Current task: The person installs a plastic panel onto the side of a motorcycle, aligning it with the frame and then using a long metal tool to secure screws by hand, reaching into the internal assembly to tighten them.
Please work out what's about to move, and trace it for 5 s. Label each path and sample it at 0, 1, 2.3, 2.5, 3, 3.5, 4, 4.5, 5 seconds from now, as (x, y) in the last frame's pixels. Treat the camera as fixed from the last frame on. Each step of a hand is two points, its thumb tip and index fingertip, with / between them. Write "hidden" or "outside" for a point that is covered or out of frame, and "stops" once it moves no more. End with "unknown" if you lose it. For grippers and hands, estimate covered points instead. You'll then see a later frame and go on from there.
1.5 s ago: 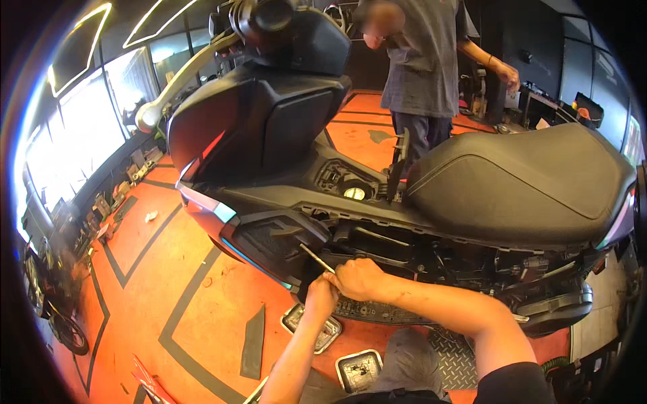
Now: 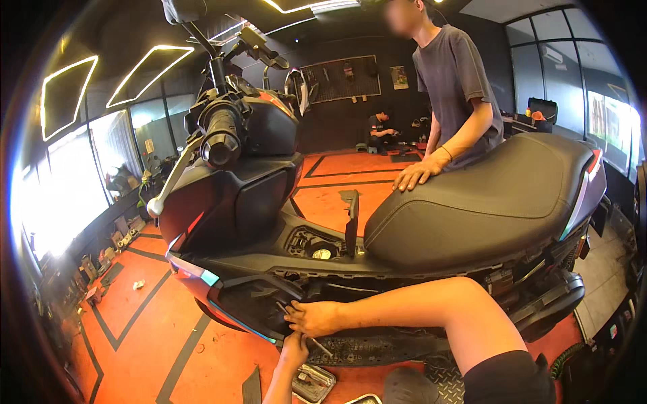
metal T-handle wrench: (302, 328) (297, 331) (307, 334) (307, 334) (308, 336) (296, 316) (297, 319) (300, 318) (303, 320)
left hand: (302, 337)/(304, 334) (301, 338)/(303, 339) (307, 340)/(307, 327) (307, 342)/(307, 327) (313, 348)/(312, 339) (272, 315)/(275, 316) (280, 312)/(282, 318) (275, 306)/(284, 316) (283, 306)/(287, 318)
right hand: (307, 334)/(294, 324) (293, 333)/(296, 326) (314, 331)/(302, 318) (314, 331)/(303, 317) (314, 341)/(317, 326) (291, 321)/(307, 321) (287, 322)/(298, 326) (293, 325)/(300, 328) (299, 324)/(305, 326)

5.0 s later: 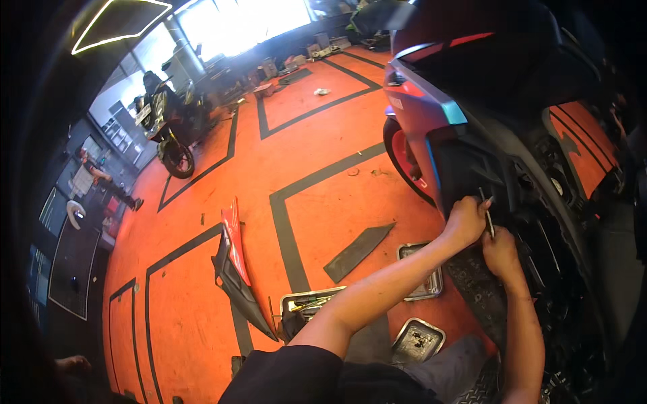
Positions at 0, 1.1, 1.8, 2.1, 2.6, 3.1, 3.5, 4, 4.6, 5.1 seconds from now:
metal T-handle wrench: (491, 230) (532, 267) (534, 270) (526, 263) (524, 270) (528, 263) (514, 264) (524, 262) (537, 285) (540, 280)
left hand: (488, 200)/(479, 212) (480, 315)/(486, 302) (483, 314)/(487, 306) (488, 310)/(486, 302) (487, 311)/(483, 303) (493, 306)/(491, 297) (490, 305)/(488, 301) (490, 307)/(492, 303) (515, 296)/(525, 291) (535, 280)/(535, 285)
right hand: (486, 230)/(486, 236) (537, 276)/(538, 284) (542, 281)/(541, 291) (535, 273)/(536, 283) (526, 295)/(527, 292) (526, 264)/(521, 280) (532, 287)/(521, 281) (524, 286)/(527, 280) (538, 300)/(543, 267) (568, 254)/(572, 244)

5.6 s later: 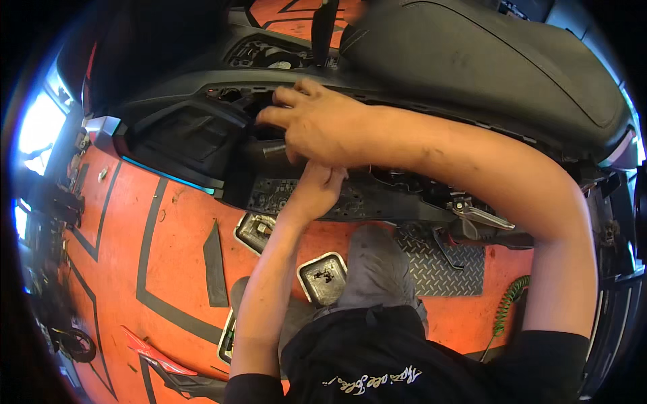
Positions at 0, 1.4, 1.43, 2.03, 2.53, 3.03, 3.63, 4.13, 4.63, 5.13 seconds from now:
metal T-handle wrench: (308, 149) (322, 142) (327, 144) (325, 176) (357, 176) (341, 161) (329, 151) (337, 144) stops
left hand: (346, 164)/(344, 162) (337, 147)/(337, 170) (340, 147)/(339, 167) (341, 178)/(343, 179) (353, 175)/(348, 171) (347, 174)/(343, 168) (348, 165)/(348, 164) (260, 139)/(286, 138) (265, 134)/(284, 138) (276, 120)/(292, 131)
right hand: (310, 151)/(305, 155) (361, 165)/(356, 138) (351, 179)/(346, 145) (316, 143)/(316, 131) (274, 157)/(260, 132) (274, 233)/(235, 193) (254, 167)/(272, 151) (334, 152)/(358, 160) (329, 156)/(346, 174) (330, 152)/(343, 175)

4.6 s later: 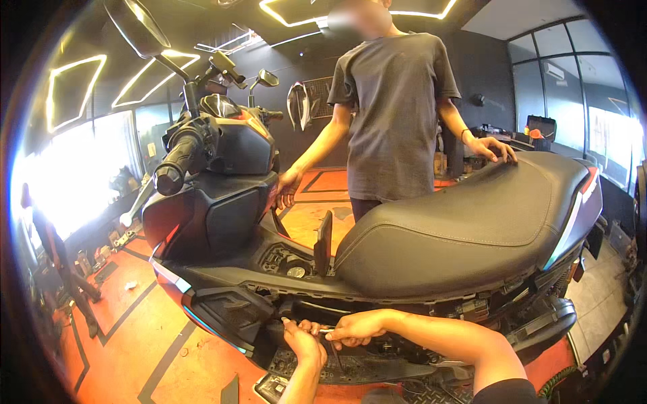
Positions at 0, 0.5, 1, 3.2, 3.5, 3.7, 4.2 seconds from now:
left hand: (282, 320)/(296, 324) (291, 311)/(301, 319) (294, 308)/(306, 313) unknown
right hand: (326, 337)/(340, 349) (326, 335)/(337, 350) (325, 335)/(333, 351) (334, 331)/(351, 334) (335, 330)/(338, 330) (327, 334)/(331, 335) (326, 334)/(327, 341)

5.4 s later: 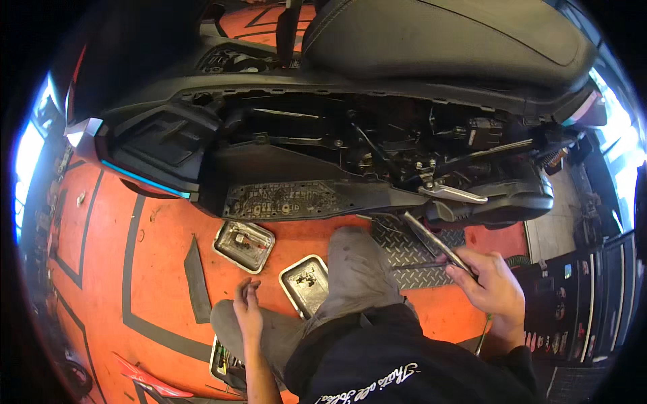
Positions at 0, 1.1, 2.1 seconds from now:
left hand: (251, 287)/(250, 278) (311, 223)/(300, 186) (249, 350)/(234, 352)
right hand: (450, 268)/(446, 262) (422, 287)/(424, 283) (400, 286)/(402, 278)

